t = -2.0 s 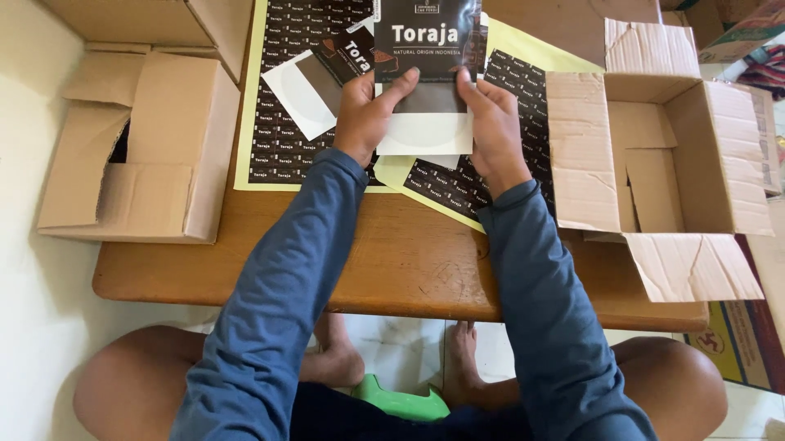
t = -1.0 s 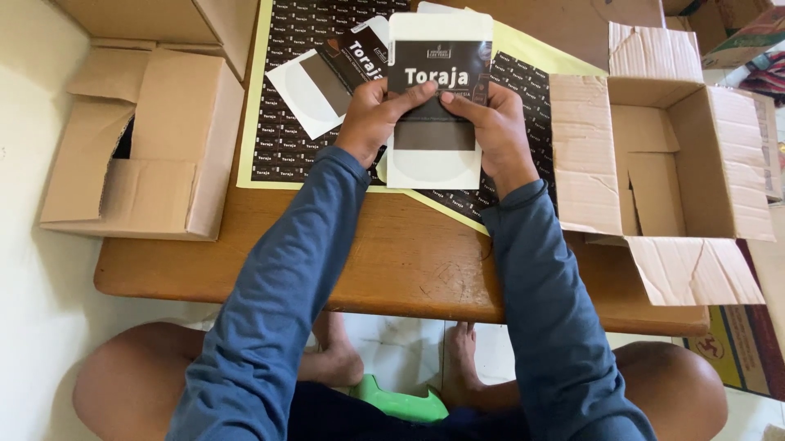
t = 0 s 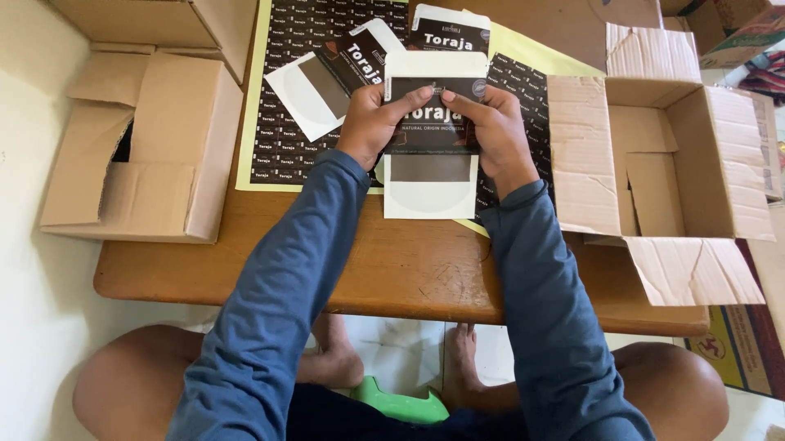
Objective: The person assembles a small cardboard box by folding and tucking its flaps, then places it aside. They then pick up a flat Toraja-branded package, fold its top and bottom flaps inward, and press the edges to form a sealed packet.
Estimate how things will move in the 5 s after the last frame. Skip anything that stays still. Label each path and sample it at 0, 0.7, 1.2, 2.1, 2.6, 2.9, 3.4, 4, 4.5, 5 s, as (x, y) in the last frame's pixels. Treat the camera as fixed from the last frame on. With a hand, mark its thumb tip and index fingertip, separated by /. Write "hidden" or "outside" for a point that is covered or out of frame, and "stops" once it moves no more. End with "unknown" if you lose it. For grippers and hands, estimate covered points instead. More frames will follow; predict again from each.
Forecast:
white pouch with dark Toraja label: (433, 135) (432, 150) (434, 155) (432, 152) (429, 150) (430, 149) (430, 143) (432, 139) stops
left hand: (425, 95)/(418, 104) (426, 99)/(420, 99) (425, 93)/(417, 103) (428, 95)/(419, 96) (423, 93)/(416, 96) (421, 93)/(415, 93) (416, 88)/(414, 88) (410, 80)/(410, 81) (355, 56)/(360, 62) (334, 46)/(362, 43)
right hand: (452, 98)/(451, 100) (448, 95)/(449, 99) (449, 98)/(449, 102) (455, 94)/(452, 97) (459, 93)/(466, 82) (458, 91)/(466, 79) (465, 89)/(475, 72) (477, 85)/(486, 66) (484, 81)/(497, 60) (483, 80)/(489, 64)

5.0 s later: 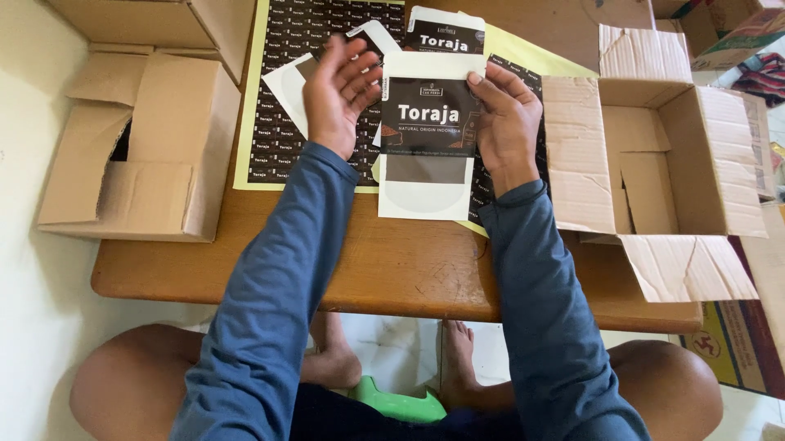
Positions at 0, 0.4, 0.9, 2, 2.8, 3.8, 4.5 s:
white pouch with dark Toraja label: (428, 135) (373, 114) (334, 104) (424, 150) stops
left hand: (332, 47)/(360, 45) (367, 57)/(393, 84) (311, 76)/(380, 76) (417, 90)/(408, 96) (423, 104)/(415, 79) (425, 100)/(411, 73) (419, 95)/(407, 76)
right hand: (480, 81)/(485, 65) (513, 63)/(493, 68) (506, 68)/(490, 69) (450, 92)/(448, 93) (444, 105)/(447, 75) (448, 101)/(456, 73) (452, 98)/(459, 71)

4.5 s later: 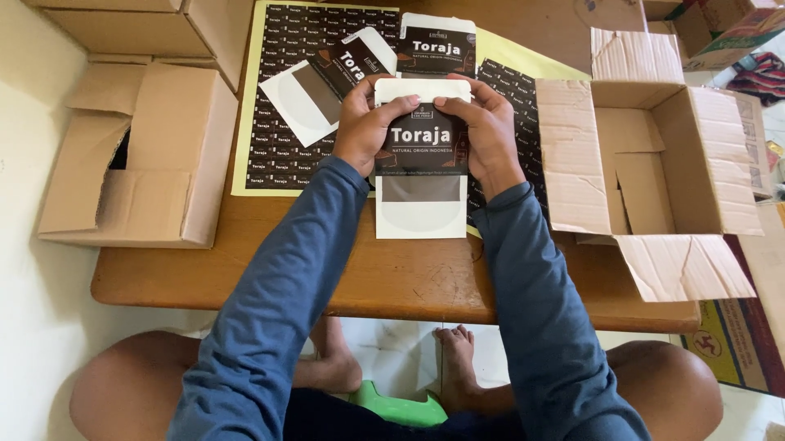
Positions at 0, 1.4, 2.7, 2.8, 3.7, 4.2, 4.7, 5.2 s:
left hand: (411, 102)/(398, 83) (403, 98)/(387, 77) (401, 89)/(404, 82) (400, 80)/(399, 112) (390, 72)/(383, 117) (408, 83)/(401, 122) (414, 101)/(409, 110) (415, 100)/(404, 104)
right hand: (443, 104)/(450, 78) (458, 95)/(466, 70) (465, 85)/(452, 92) (458, 86)/(449, 101) (467, 75)/(461, 121) (450, 84)/(448, 114) (442, 90)/(440, 107) (441, 102)/(440, 105)

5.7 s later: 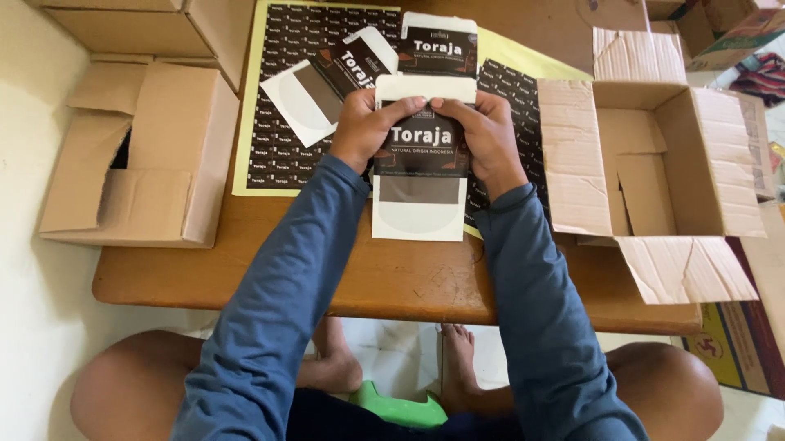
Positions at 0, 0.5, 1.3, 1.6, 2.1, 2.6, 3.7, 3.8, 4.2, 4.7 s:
left hand: (416, 104)/(409, 102) (424, 102)/(413, 105) (423, 93)/(412, 102) (425, 95)/(415, 102) (424, 96)/(413, 104) (425, 98)/(416, 104) (408, 86)/(410, 104) (404, 86)/(405, 106) (419, 99)/(413, 91) (421, 105)/(412, 95)
right hand: (442, 104)/(440, 104) (435, 100)/(443, 107) (437, 95)/(445, 106) (439, 96)/(447, 104) (439, 95)/(446, 102) (439, 94)/(444, 100) (451, 92)/(453, 105) (453, 87)/(449, 105) (460, 78)/(447, 101) (440, 93)/(440, 112)

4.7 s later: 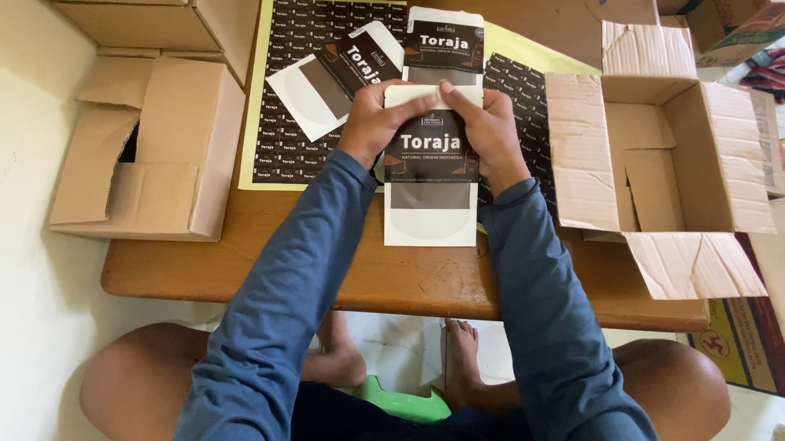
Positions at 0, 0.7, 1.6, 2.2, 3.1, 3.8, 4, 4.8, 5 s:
white pouch with dark Toraja label: (430, 165) (431, 157) (429, 152) (429, 148) (432, 141) (434, 136) (431, 136) (428, 122) (425, 122)
left hand: (429, 101)/(420, 91) (422, 102)/(417, 85) (416, 99)/(400, 73) (409, 96)/(392, 75) (404, 86)/(389, 60) (397, 73)/(406, 78) (394, 72)/(404, 82) (421, 87)/(411, 111) (397, 72)/(384, 114)
right hand: (448, 89)/(448, 108) (447, 102)/(452, 85) (452, 97)/(459, 71) (458, 94)/(464, 70) (467, 90)/(476, 67) (477, 85)/(486, 63) (475, 84)/(477, 69) (452, 87)/(450, 82) (465, 76)/(451, 86)

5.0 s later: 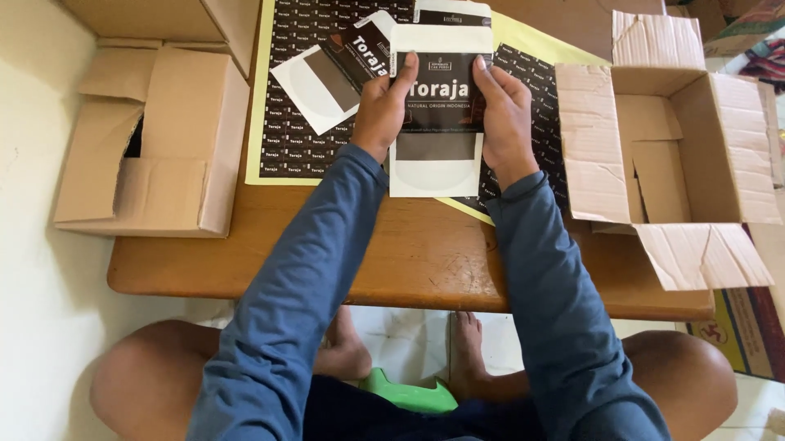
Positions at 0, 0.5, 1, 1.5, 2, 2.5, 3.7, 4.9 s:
white pouch with dark Toraja label: (438, 111) (431, 97) (447, 94) (446, 96) (452, 92) (444, 50) (451, 41) (456, 36)
left hand: (411, 60)/(396, 104) (389, 49)/(397, 93) (446, 124)/(417, 84) (412, 99)/(400, 82) (426, 92)/(421, 87) (418, 59)/(415, 56) (431, 69)/(429, 89) (433, 88)/(426, 63)
right hand: (480, 65)/(465, 75) (453, 132)/(461, 117) (480, 118)/(472, 128) (484, 119)/(472, 125) (462, 114)/(466, 122) (465, 62)/(465, 74) (453, 80)/(460, 78) (490, 63)/(472, 57)

